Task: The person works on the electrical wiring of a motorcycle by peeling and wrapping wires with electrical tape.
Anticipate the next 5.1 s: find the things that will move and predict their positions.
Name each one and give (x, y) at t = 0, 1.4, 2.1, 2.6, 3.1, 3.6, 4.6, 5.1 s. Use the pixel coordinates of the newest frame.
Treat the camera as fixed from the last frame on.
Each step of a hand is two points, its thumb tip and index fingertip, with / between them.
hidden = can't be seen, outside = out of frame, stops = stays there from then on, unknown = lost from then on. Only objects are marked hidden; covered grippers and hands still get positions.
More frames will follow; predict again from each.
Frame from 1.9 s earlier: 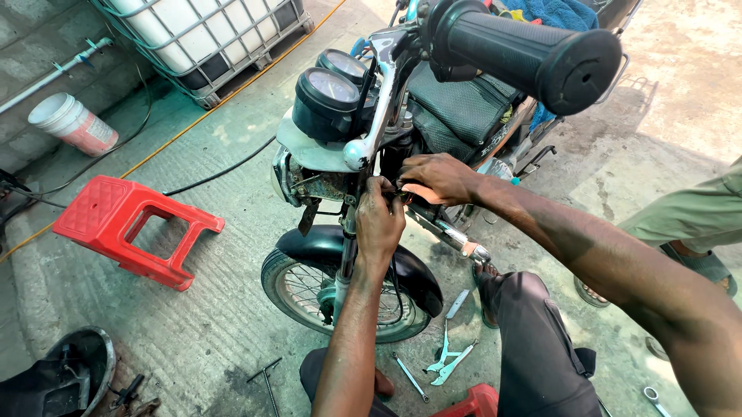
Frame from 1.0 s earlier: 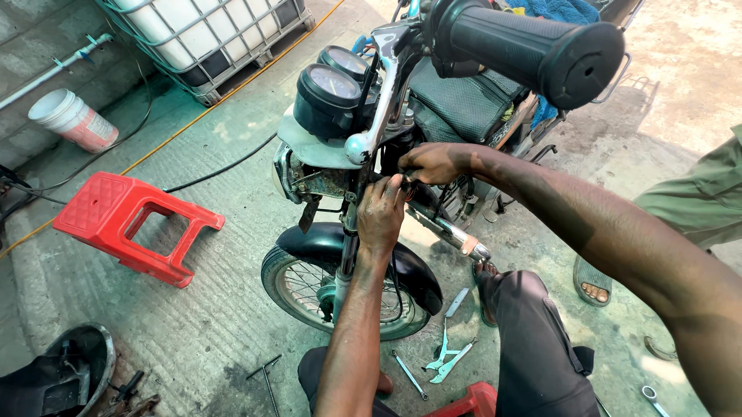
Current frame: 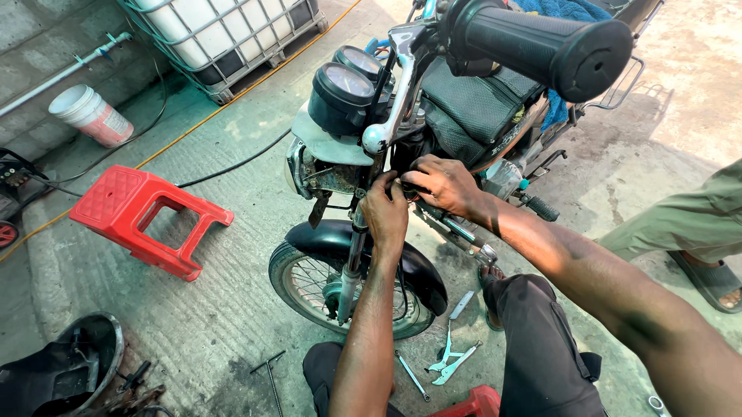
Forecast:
bundle of coloured wires: (405, 188) (413, 184) (415, 189) (418, 188) (422, 181) (419, 178) stops
left hand: (396, 181)/(395, 173) (409, 187)/(402, 173) (408, 182)/(404, 179) (412, 182)/(408, 178) (414, 185)/(407, 184) (402, 185)/(406, 179) (405, 188)/(404, 183) (405, 181)/(403, 175)
right hand: (416, 195)/(407, 178) (411, 178)/(412, 169) (425, 180)/(419, 173) (425, 184)/(420, 171) (439, 172)/(436, 158) (424, 190)/(424, 181) (419, 182)/(426, 174) (421, 183)/(421, 167)

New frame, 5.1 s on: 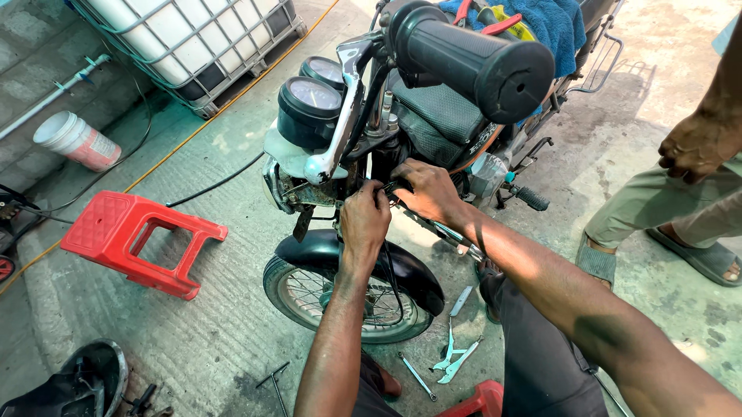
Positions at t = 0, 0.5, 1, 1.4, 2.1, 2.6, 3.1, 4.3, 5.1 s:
roll of black electrical tape: hidden hidden hidden hidden hidden (457, 61) (465, 53) (404, 283) (407, 295)
left hand: (381, 191)/(379, 185) (385, 191)/(378, 193) (384, 198)/(380, 189) (380, 186)/(383, 188) (383, 182)/(384, 186) (390, 188)/(386, 191) (399, 193)/(391, 187) (414, 304)/(403, 292) (423, 321)/(413, 307)
right hand: (398, 191)/(396, 175) (399, 192)/(403, 183) (398, 193)/(400, 183) (397, 191)/(397, 181) (406, 203)/(398, 190) (412, 217)/(399, 196) (450, 89)/(460, 60) (460, 280)/(451, 263) (431, 302)/(430, 288)

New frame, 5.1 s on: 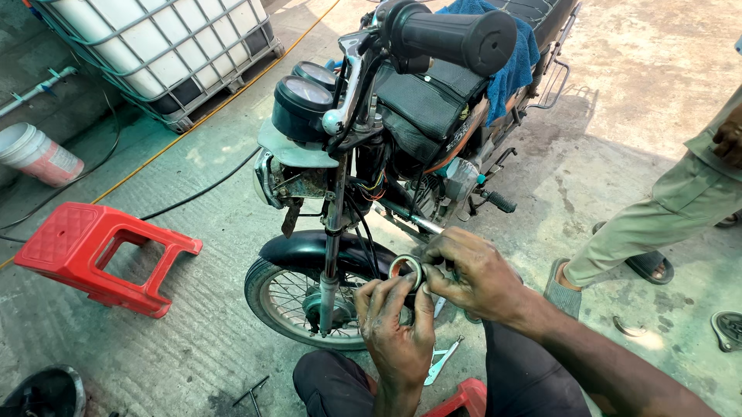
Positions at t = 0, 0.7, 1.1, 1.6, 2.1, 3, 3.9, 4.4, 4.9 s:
roll of black electrical tape: (406, 273) (393, 268) (400, 238) (410, 234) (397, 231) (389, 213) (474, 135) (456, 36) (449, 66)
left hand: (425, 291)/(414, 279) (388, 263)/(391, 261) (404, 233)/(413, 212) (424, 225)/(426, 204) (405, 221)/(413, 202) (385, 207)/(400, 175) (464, 124)/(471, 108) (445, 39)/(426, 28) (480, 262)/(468, 247)
right hand: (430, 274)/(429, 260) (453, 263)/(448, 266) (472, 278)/(448, 267) (480, 240)/(425, 228) (459, 236)/(419, 251) (419, 250)/(398, 216) (505, 349)/(499, 341) (543, 316)/(529, 313) (482, 246)/(460, 241)

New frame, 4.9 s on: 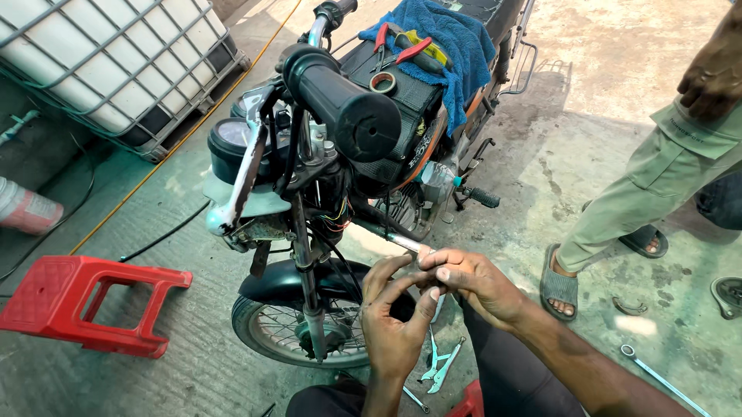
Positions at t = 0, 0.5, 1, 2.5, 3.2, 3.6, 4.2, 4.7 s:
strip of black electrical tape: (431, 278) (395, 303) (362, 269) (346, 215) stops
bundle of coloured wires: (335, 217) (335, 217) (335, 217) (348, 204) stops
left hand: (438, 296)/(426, 280) (400, 316)/(392, 309) (358, 275)/(360, 269) (339, 215)/(341, 208) (341, 210)/(340, 211) stops
right hand: (444, 273)/(424, 266) (405, 302)/(392, 294) (371, 271)/(365, 265) (355, 213)/(348, 217) stops

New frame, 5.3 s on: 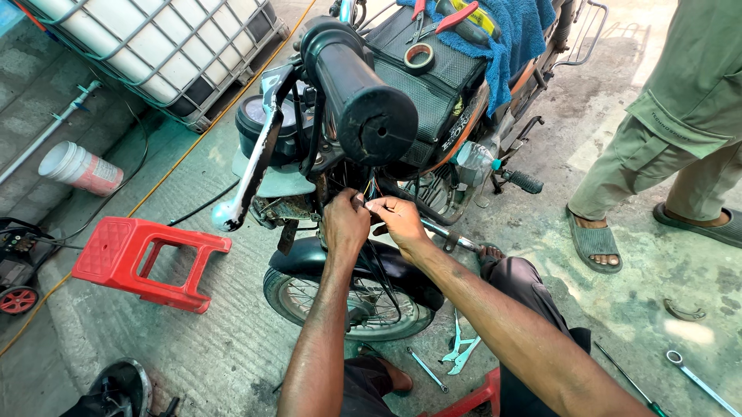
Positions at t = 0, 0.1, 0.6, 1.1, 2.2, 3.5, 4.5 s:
bundle of coloured wires: (369, 189) (369, 189) (366, 194) (354, 199) (357, 206) (353, 209) (363, 203)
left hand: (360, 194)/(358, 193) (363, 194)/(358, 195) (360, 212)/(357, 200) (348, 201)/(345, 199) (343, 207)/(336, 198) (336, 200)/(334, 195) (361, 207)/(344, 196)
right hand: (372, 204)/(365, 208) (373, 204)/(367, 209) (369, 204)/(369, 210) (361, 199)/(355, 181) (361, 197)/(360, 194) (362, 209)/(348, 196) (376, 187)/(361, 178)

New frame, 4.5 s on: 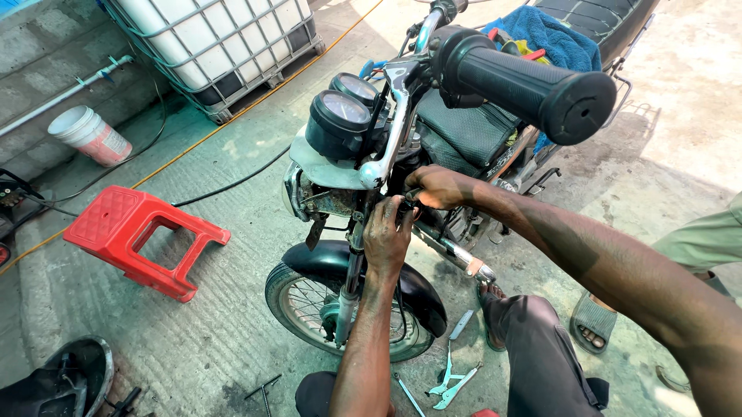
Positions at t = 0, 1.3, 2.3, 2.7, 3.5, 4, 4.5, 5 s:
left hand: (414, 208)/(400, 195) (394, 201)/(392, 195) (392, 207)/(386, 200) (405, 208)/(394, 196) (389, 200)/(388, 195) (390, 208)/(383, 196) (398, 207)/(392, 196) (396, 203)/(392, 199)
right hand: (422, 194)/(407, 183) (415, 197)/(405, 189) (414, 198)/(406, 193) (414, 195)/(409, 190) (406, 207)/(399, 194) (406, 199)/(410, 193) (413, 192)/(411, 190) (415, 196)/(411, 188)

